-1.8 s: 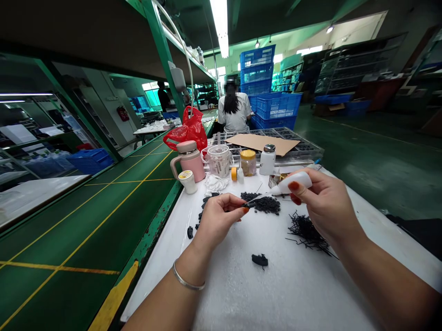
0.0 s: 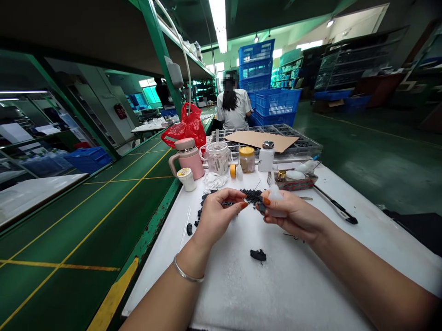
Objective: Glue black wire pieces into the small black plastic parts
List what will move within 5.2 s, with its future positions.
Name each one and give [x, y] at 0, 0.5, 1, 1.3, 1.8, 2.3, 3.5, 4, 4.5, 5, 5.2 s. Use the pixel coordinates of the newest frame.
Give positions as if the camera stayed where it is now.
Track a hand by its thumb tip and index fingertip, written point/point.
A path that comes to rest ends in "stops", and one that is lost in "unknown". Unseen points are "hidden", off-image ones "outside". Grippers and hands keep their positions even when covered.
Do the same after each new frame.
white glue bottle: [276, 200] [289, 189] [293, 188] [286, 193] [277, 201] [272, 201] [274, 203] [283, 198] [280, 203] stops
curved black plastic part: [260, 207] [270, 198] [274, 197] [260, 205] [254, 212] [253, 213] [252, 217] [256, 214] [252, 222] stops
tiny black plastic fitting: hidden hidden hidden [248, 201] [249, 203] [249, 208] [249, 212] [243, 209] [249, 214] stops
left hand: [248, 203]/[246, 197] [249, 200]/[255, 202] [253, 205]/[257, 208] [249, 200]/[245, 201] [247, 201]/[243, 204] [251, 205]/[246, 205] [256, 211]/[249, 210] [247, 207]/[241, 205] [251, 211]/[244, 213] [252, 212]/[246, 214] [252, 211]/[247, 214]
right hand: [260, 200]/[263, 202] [272, 186]/[274, 191] [274, 185]/[275, 189] [263, 198]/[267, 202] [255, 204]/[262, 212] [254, 206]/[261, 212] [257, 209]/[260, 213] [261, 209]/[267, 212] [258, 214]/[265, 217] stops

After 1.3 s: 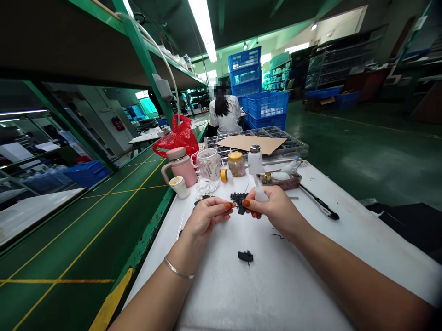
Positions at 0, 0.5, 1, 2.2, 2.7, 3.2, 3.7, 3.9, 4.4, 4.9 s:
white glue bottle: [261, 195] [255, 203] [250, 204] [250, 205] [256, 201] [254, 206] stops
curved black plastic part: [242, 208] [235, 214] [234, 215] [233, 219] [237, 216] [236, 224] stops
tiny black plastic fitting: [231, 205] [231, 207] [232, 212] [231, 216] [224, 213] [230, 218] [231, 218] [230, 219] [231, 218] hidden
left hand: [231, 204]/[229, 205] [229, 206]/[227, 208] [232, 209]/[230, 209] [236, 214]/[232, 214] [226, 211]/[224, 209] [230, 215]/[226, 217] [231, 215]/[227, 218] [232, 214]/[228, 217] [231, 216]/[227, 218] [234, 219]/[229, 219]
right hand: [239, 202]/[246, 205] [235, 207]/[243, 214] [233, 210]/[241, 215] [233, 212]/[240, 216] [236, 212]/[244, 214] [233, 217]/[242, 220] [231, 217]/[242, 220] [232, 216]/[242, 220] [233, 219]/[244, 221] [238, 221]/[246, 221]

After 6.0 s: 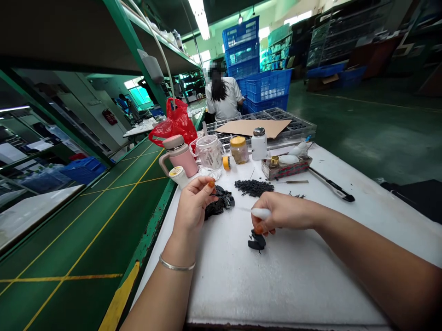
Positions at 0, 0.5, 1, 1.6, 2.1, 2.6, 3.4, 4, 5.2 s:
white glue bottle: [261, 213] [279, 202] [273, 199] [264, 186] [260, 195] [261, 191] [268, 190] [264, 194] [262, 190]
curved black plastic part: [257, 238] [240, 257] stops
curved black plastic part: hidden hidden [227, 202] [236, 194] [236, 194] [241, 197] [237, 197] [243, 199] [241, 201]
left hand: [217, 183]/[213, 180] [226, 205]/[229, 199] [226, 205]/[225, 205] [238, 195]/[235, 191] [240, 195]/[242, 188] [244, 201]/[242, 195] [240, 198]/[236, 195] [247, 203]/[241, 200] [244, 205]/[238, 203]
right hand: [260, 232]/[262, 234] [286, 216]/[283, 215] [275, 212]/[275, 213] [245, 196]/[251, 196] [243, 206]/[241, 207] [244, 201]/[245, 201] [249, 198]/[249, 199] [253, 200]/[257, 202] [243, 205]/[249, 201]

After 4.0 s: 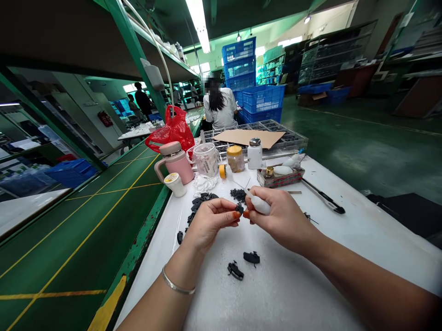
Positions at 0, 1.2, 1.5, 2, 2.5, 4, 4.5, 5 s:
white glue bottle: [260, 205] [258, 201] [262, 189] [271, 181] [278, 178] [277, 180] [278, 177] [273, 176]
left hand: [243, 214]/[237, 210] [240, 217]/[234, 213] [239, 211]/[232, 209] [238, 209]/[231, 205] [235, 213]/[232, 194] [234, 213]/[235, 196] [234, 214]/[235, 197] [240, 213]/[225, 184]
right hand: [249, 211]/[253, 213] [239, 216]/[245, 212] [245, 193]/[247, 191] [260, 178]/[267, 177] [268, 177]/[269, 181] [266, 177]/[269, 182] [269, 174]/[273, 183] [264, 186]/[269, 172]

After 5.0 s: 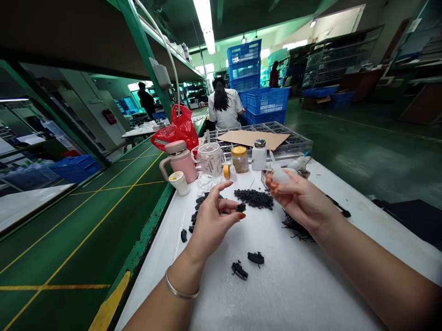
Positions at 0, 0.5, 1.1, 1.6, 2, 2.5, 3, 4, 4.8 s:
white glue bottle: [280, 177] [267, 202] [280, 186] [278, 189] [276, 193] [275, 201] [278, 204] [276, 211] [276, 212]
curved black plastic part: [241, 208] [247, 209] [262, 192] [259, 194] [254, 201] [249, 210] [250, 213] [253, 232] [255, 235]
tiny black plastic fitting: hidden hidden hidden hidden [243, 204] [242, 203] [240, 213] [245, 223] [246, 226]
left hand: [246, 213]/[231, 184] [253, 217]/[230, 180] [238, 203]/[243, 205] [241, 204]/[243, 208] [246, 205]/[240, 206] [240, 201]/[238, 198] [239, 213]/[230, 211] [247, 221]/[233, 221] [249, 225]/[238, 226]
right hand: [272, 187]/[276, 173] [250, 202]/[253, 213] [262, 186]/[266, 193] [261, 189]/[262, 193] [254, 195]/[261, 204] [251, 208]/[259, 217] [253, 211]/[259, 219] [256, 228]/[265, 233] [257, 230]/[266, 238]

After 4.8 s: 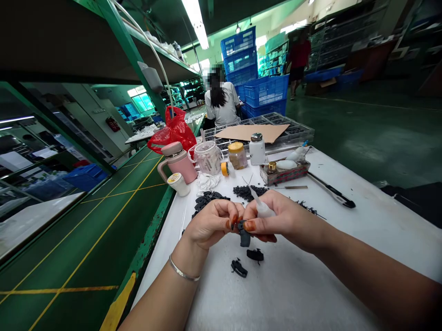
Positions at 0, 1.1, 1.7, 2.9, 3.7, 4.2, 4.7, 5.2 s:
white glue bottle: [264, 210] [261, 209] [253, 237] [280, 204] [277, 180] [275, 196] [266, 209] [265, 211]
curved black plastic part: [244, 234] [241, 228] [248, 257] [245, 259] stops
curved black plastic part: hidden hidden hidden [223, 197] [241, 204] stops
thin black wire piece: hidden hidden hidden hidden [256, 195] [248, 199] [246, 203] [246, 203]
left hand: [240, 224]/[231, 225] [237, 220]/[232, 219] [209, 187]/[208, 187] [225, 189]/[225, 192] [243, 204]/[247, 201] stops
right hand: [244, 229]/[257, 236] [245, 223]/[254, 230] [254, 254]/[258, 255] [294, 213]/[288, 215] [257, 191]/[262, 191] [250, 195]/[252, 200] [258, 203]/[251, 209] [263, 207]/[252, 210]

